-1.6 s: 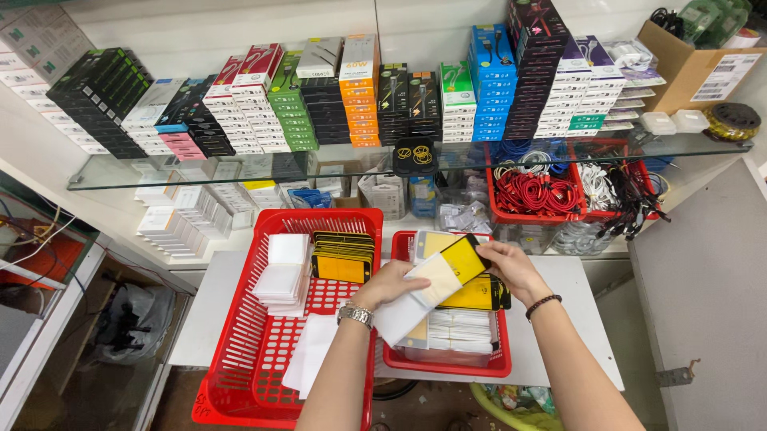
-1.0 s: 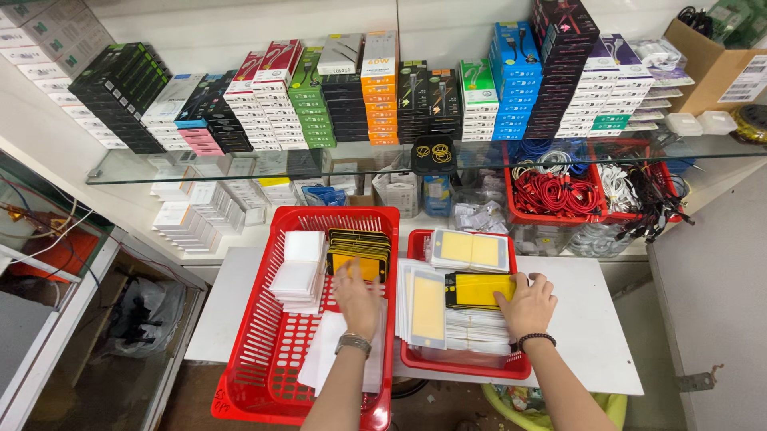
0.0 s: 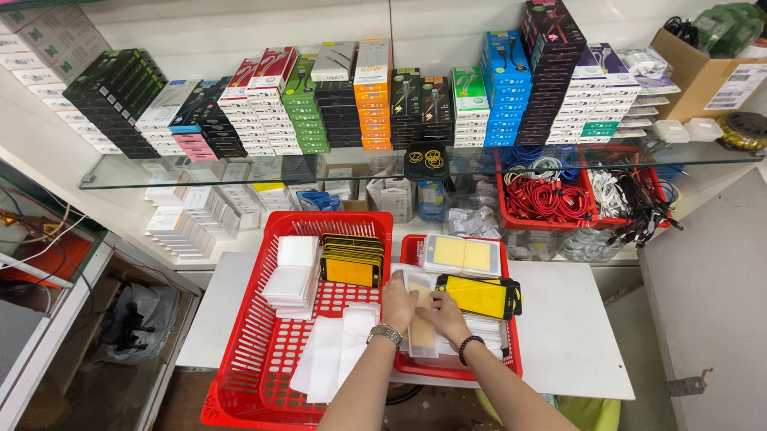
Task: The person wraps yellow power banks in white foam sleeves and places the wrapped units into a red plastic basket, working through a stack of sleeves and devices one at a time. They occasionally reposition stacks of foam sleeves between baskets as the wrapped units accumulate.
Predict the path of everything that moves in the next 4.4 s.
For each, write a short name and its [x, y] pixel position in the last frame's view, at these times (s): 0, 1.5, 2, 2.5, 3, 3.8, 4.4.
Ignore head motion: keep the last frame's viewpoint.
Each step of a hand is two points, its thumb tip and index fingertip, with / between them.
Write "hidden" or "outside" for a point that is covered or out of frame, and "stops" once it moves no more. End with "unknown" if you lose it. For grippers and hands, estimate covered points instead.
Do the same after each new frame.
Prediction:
yellow and black screen panel: [421, 317] [475, 292] [483, 295] [483, 295] [483, 295] [483, 295] hidden
white foam sleeve: [421, 315] [350, 335] [351, 325] [351, 325] [351, 325] [351, 325] hidden
yellow and black screen panel: hidden [417, 310] [417, 310] [425, 320] [434, 317] [434, 287] [483, 290]
white foam sleeve: hidden [417, 310] [417, 310] [425, 320] [434, 317] [427, 298] [349, 309]
left hand: [419, 290]/[405, 270] [344, 295]/[314, 280] [413, 303]/[416, 264] [419, 288]/[400, 265] [432, 280]/[421, 277] [440, 285]/[434, 283] [359, 290]/[350, 288]
right hand: [415, 308]/[432, 291] [502, 294]/[505, 280] [436, 308]/[447, 306] [409, 309]/[421, 293] [426, 310]/[426, 287] [457, 265]/[455, 250] [515, 283]/[518, 271]

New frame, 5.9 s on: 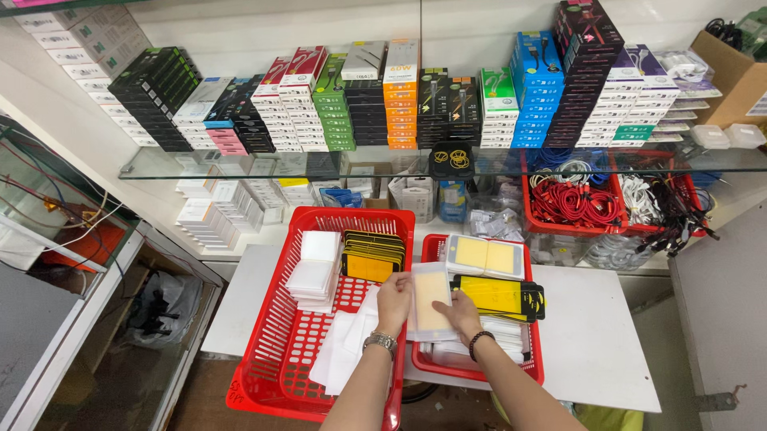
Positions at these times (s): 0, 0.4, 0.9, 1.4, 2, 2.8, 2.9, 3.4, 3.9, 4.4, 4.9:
yellow and black screen panel: [430, 299] [443, 283] [467, 270] [518, 259] [491, 294] [507, 297] [507, 297] hidden hidden hidden hidden
white foam sleeve: [430, 299] [443, 283] [469, 278] [432, 307] [354, 333] [352, 341] [352, 341] [352, 341] [352, 341] [352, 341] hidden
yellow and black screen panel: hidden hidden [435, 311] [435, 311] [435, 311] [452, 292] [466, 291] [469, 269] [485, 282] [474, 293] [514, 302]
white foam sleeve: hidden hidden [435, 311] [435, 311] [435, 311] [452, 292] [466, 291] [470, 276] [474, 300] [447, 319] [400, 276]
left hand: [409, 278]/[409, 273] [441, 256]/[444, 255] [465, 271]/[464, 266] [448, 288]/[442, 280] [355, 315]/[335, 287] [427, 271]/[401, 252] [442, 275]/[407, 254] [471, 257]/[475, 257] [485, 294]/[477, 294] [460, 311]/[452, 303] [397, 262]/[397, 268]
right hand: [428, 300]/[438, 296] [454, 299]/[448, 287] [482, 272]/[485, 254] [554, 255]/[553, 252] [496, 305]/[512, 283] [466, 295]/[467, 290] [479, 295]/[483, 289] [476, 299]/[468, 290] [509, 260]/[505, 261] [500, 284]/[495, 281] [551, 302]/[547, 294]

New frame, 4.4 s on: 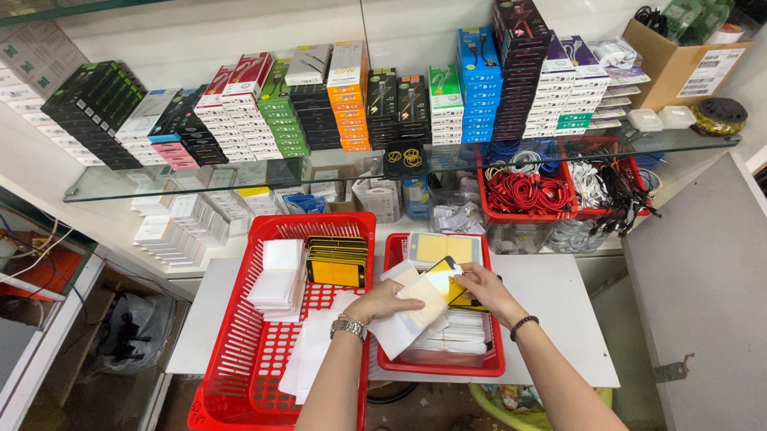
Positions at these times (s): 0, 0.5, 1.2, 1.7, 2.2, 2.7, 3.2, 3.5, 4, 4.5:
yellow and black screen panel: [435, 287] [477, 292] [463, 289] [463, 289] [463, 289] hidden hidden hidden hidden hidden
white foam sleeve: [407, 316] [359, 277] [331, 336] [328, 342] [328, 342] hidden hidden hidden hidden hidden
yellow and black screen panel: hidden [411, 302] [408, 299] [409, 272] [429, 281] [465, 285] [442, 290] [449, 291] stops
white foam sleeve: hidden [411, 302] [406, 299] [407, 272] [426, 288] [381, 308] [365, 302] [382, 288] [375, 304] [330, 303]
left hand: [419, 306]/[414, 299] [355, 264]/[358, 269] [344, 292]/[315, 276] [405, 246]/[408, 243] [441, 273]/[440, 268] [386, 286]/[385, 286] [364, 281]/[366, 278] [329, 289]/[325, 290] [336, 323]/[330, 324] [299, 274]/[304, 265]
right hand: [459, 276]/[455, 273] [510, 289]/[506, 282] [417, 305]/[429, 296] [420, 298]/[415, 292] [450, 252]/[447, 239] [501, 272]/[498, 263] [406, 284]/[414, 271] [382, 282]/[383, 279] [376, 294]/[374, 290] [327, 300]/[338, 288]

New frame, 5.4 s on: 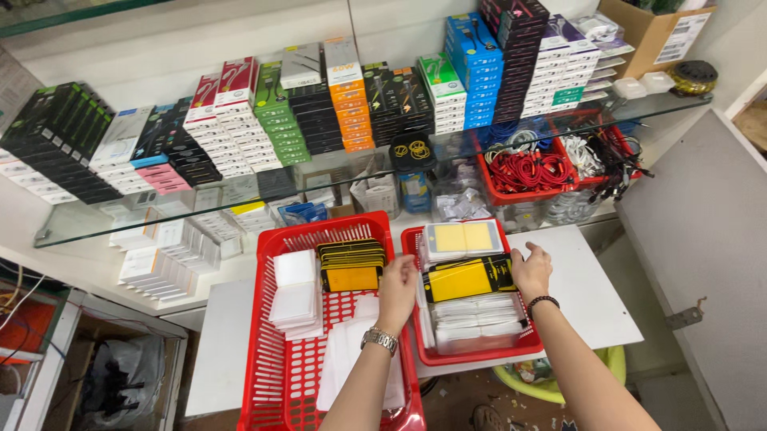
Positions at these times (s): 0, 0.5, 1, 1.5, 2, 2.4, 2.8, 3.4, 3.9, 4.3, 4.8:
stack of yellow and black screen panels: [469, 279] [473, 275] [462, 256] [461, 269] [443, 265] [438, 259] [427, 260] [413, 235] [392, 241] [396, 234] [404, 219]
yellow rubber band: hidden hidden hidden hidden hidden hidden hidden hidden [416, 142] [414, 142] [435, 195]
left hand: [415, 269]/[411, 258] [476, 300]/[459, 255] [489, 273]/[461, 247] [507, 274]/[465, 248] [461, 237]/[435, 246] [447, 226]/[435, 241] [409, 219]/[415, 211] [430, 211]/[429, 216] [393, 209]/[402, 210] [388, 199]/[408, 200] [400, 184]/[423, 180]
right hand: [511, 243]/[530, 236] [488, 258]/[503, 252] [473, 242]/[477, 221] [469, 237]/[460, 217] [487, 282]/[475, 253] [474, 260]/[477, 255] [457, 254]/[441, 260] [431, 257]/[428, 234] [420, 140]/[419, 137] [417, 138]/[419, 138] [438, 189]/[438, 191]

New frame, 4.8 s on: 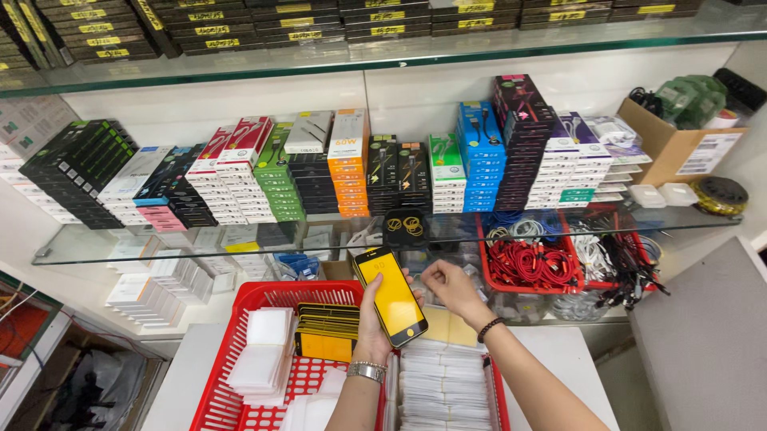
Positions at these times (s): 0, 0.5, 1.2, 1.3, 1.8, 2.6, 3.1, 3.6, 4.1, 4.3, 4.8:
stack of yellow and black screen panels: [391, 296] [440, 330] [459, 379] [456, 381] [434, 372] [421, 378] [356, 388] [315, 336] [313, 343] [313, 344] [322, 356]
yellow rubber band: [421, 283] [458, 317] [462, 339] [466, 356] [432, 367] [420, 375] [355, 383] hidden hidden hidden hidden
left hand: [379, 272]/[406, 270] [434, 306]/[458, 306] [472, 371]/[462, 343] [476, 379]/[454, 339] [425, 348]/[449, 335] [403, 353]/[412, 340] [321, 338]/[332, 333] [290, 344]/[307, 346] [305, 337]/[317, 332] [315, 337]/[318, 337] [368, 313]/[373, 303]
right hand: [424, 278]/[425, 279] [458, 309]/[459, 309] [488, 287]/[465, 304] [464, 312]/[452, 326] [483, 350]/[497, 351] [439, 386]/[422, 373] [356, 382]/[349, 373] [317, 337]/[323, 321] [324, 347]/[317, 333] [318, 347]/[315, 329] [402, 307]/[400, 297]

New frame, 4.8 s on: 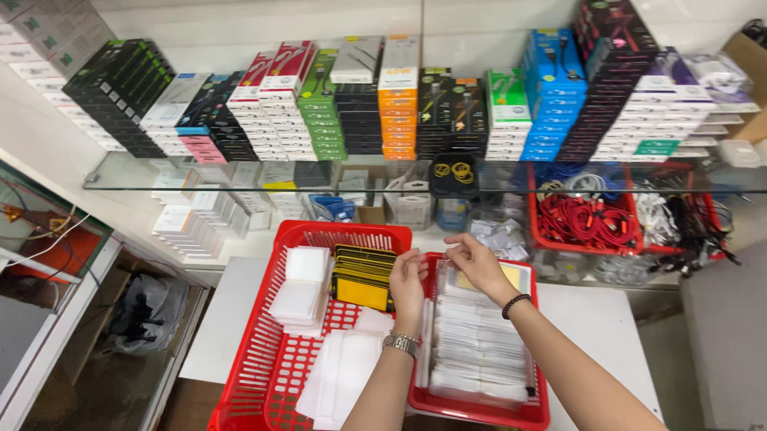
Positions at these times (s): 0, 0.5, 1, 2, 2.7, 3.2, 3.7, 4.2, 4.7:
bundle of sleeved yellow and white panels: [489, 278] [486, 278] [475, 278] [442, 331] [447, 327] [448, 319] [486, 339] [453, 335] [458, 347]
thin rubber band: hidden [492, 281] [487, 283] [462, 353] [502, 299] [494, 292] stops
left hand: [414, 257]/[418, 248] [478, 303]/[466, 291] [468, 303]/[455, 296] [445, 299]/[464, 311] [437, 313]/[455, 303] [445, 314]/[446, 297] [466, 333]/[464, 323] [441, 318]/[427, 307] [454, 347]/[440, 337]
right hand: [449, 253]/[447, 243] [512, 308]/[518, 275] [494, 313]/[505, 261] [454, 362]/[459, 364] [495, 300]/[499, 300] [469, 320]/[462, 308] [518, 335]/[495, 318] [467, 336]/[463, 322] [466, 349]/[490, 329]

